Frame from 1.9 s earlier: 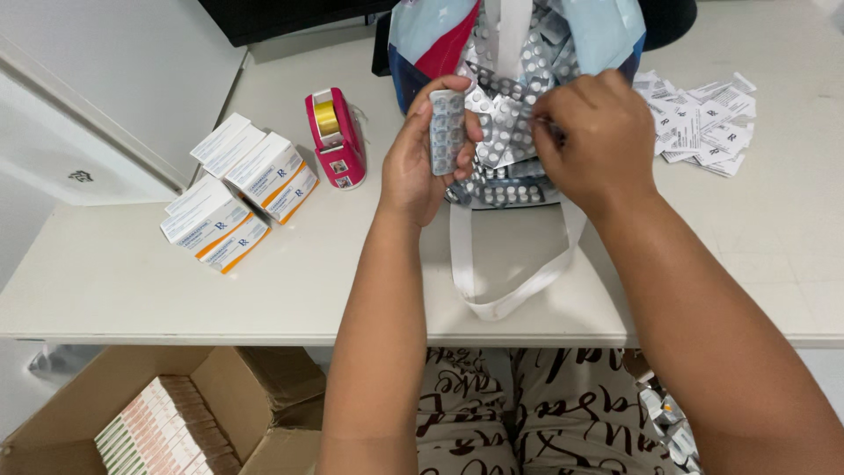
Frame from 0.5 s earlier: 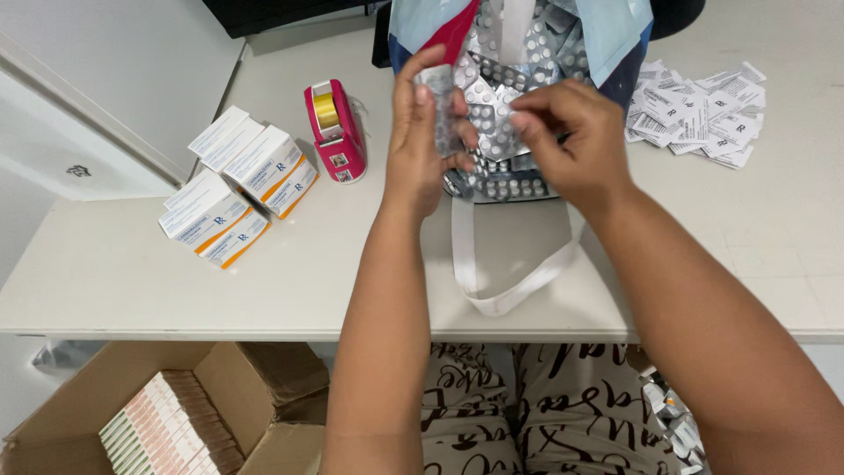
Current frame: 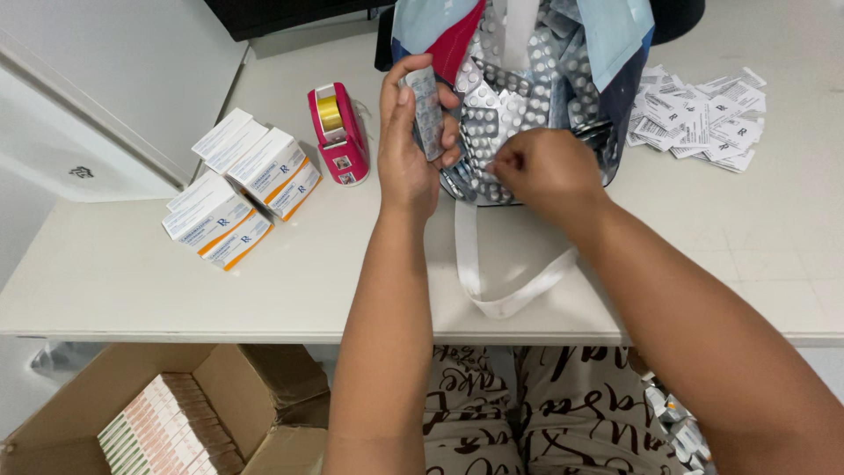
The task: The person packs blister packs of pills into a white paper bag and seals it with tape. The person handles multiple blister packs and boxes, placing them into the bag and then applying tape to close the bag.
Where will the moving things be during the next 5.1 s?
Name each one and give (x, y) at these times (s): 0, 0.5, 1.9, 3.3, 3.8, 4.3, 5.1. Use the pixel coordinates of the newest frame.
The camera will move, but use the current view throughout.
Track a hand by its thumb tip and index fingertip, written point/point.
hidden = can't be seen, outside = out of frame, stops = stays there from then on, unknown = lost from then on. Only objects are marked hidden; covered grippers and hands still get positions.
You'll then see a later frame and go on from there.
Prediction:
stack of silver blister packs: (425, 113) (482, 110) (436, 109) (453, 118) (496, 149) (451, 112) (463, 118)
silver blister pack: hidden hidden (494, 163) (517, 97) (503, 146) hidden hidden
silver blister pack: hidden hidden hidden hidden hidden (505, 124) (477, 112)
left hand: (405, 86)/(424, 57) (473, 105)/(491, 74) (411, 87)/(419, 59) (452, 102)/(456, 64) (506, 134)/(508, 107) (458, 97)/(441, 55) (455, 93)/(464, 62)
right hand: (490, 170)/(503, 168) (496, 144)/(514, 131) (503, 182)/(491, 144) (540, 108)/(540, 86) (514, 139)/(506, 122) (515, 164)/(500, 130) (489, 153)/(496, 143)

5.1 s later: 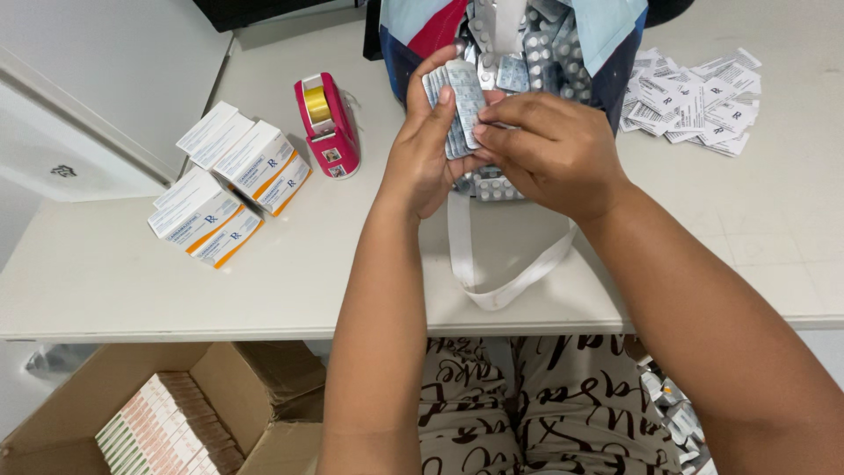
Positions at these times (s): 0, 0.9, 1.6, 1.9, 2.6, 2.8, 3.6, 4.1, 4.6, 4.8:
stack of silver blister packs: (451, 110) (458, 113) (447, 109) (449, 107) (419, 97) (413, 92) (453, 105) (417, 92) (420, 95) (433, 91)
silver blister pack: hidden (502, 132) (478, 91) (467, 97) hidden hidden hidden hidden hidden hidden
silver blister pack: hidden hidden hidden hidden (481, 163) (484, 155) (479, 78) hidden hidden hidden
silver blister pack: hidden hidden hidden hidden hidden hidden hidden hidden (511, 98) (523, 61)
left hand: (442, 84)/(451, 52) (475, 100)/(463, 52) (450, 87)/(447, 47) (442, 89)/(447, 48) (406, 76)/(394, 37) (423, 82)/(389, 41) (472, 105)/(449, 40) (421, 79)/(356, 31) (430, 90)/(410, 43) (459, 93)/(415, 28)
right hand: (479, 145)/(485, 135) (515, 155)/(506, 113) (494, 132)/(509, 139) (469, 160)/(479, 158) (482, 179)/(508, 164) (488, 154)/(501, 148) (483, 136)/(504, 136) (466, 208)/(482, 141) (529, 103)/(540, 48) (547, 81)/(553, 56)

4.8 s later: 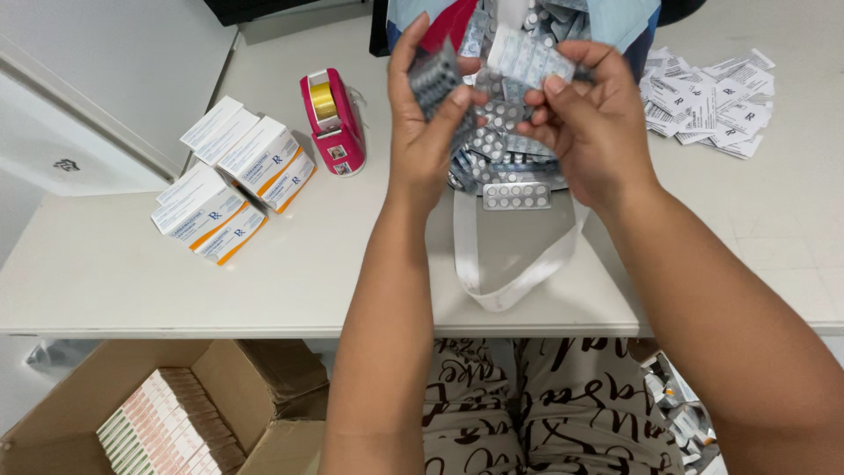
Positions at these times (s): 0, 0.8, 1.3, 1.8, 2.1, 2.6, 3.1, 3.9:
stack of silver blister packs: (439, 90) (424, 85) (421, 90) (456, 118) (453, 105) (498, 131) stops
silver blister pack: hidden (519, 141) (530, 57) (486, 89) (480, 92) hidden hidden hidden
left hand: (466, 92)/(423, 26) (447, 80)/(393, 25) (439, 83)/(401, 29) (475, 114)/(460, 50) (476, 106)/(448, 35) (521, 150)/(476, 54) (526, 150)/(476, 48) (533, 156)/(487, 54)
right hand: (554, 82)/(560, 56) (500, 144)/(520, 126) (541, 112)/(555, 122) (495, 147)/(512, 150) (477, 160)/(497, 140) (488, 213)/(512, 51) (506, 197)/(536, 85) (503, 195)/(526, 99)

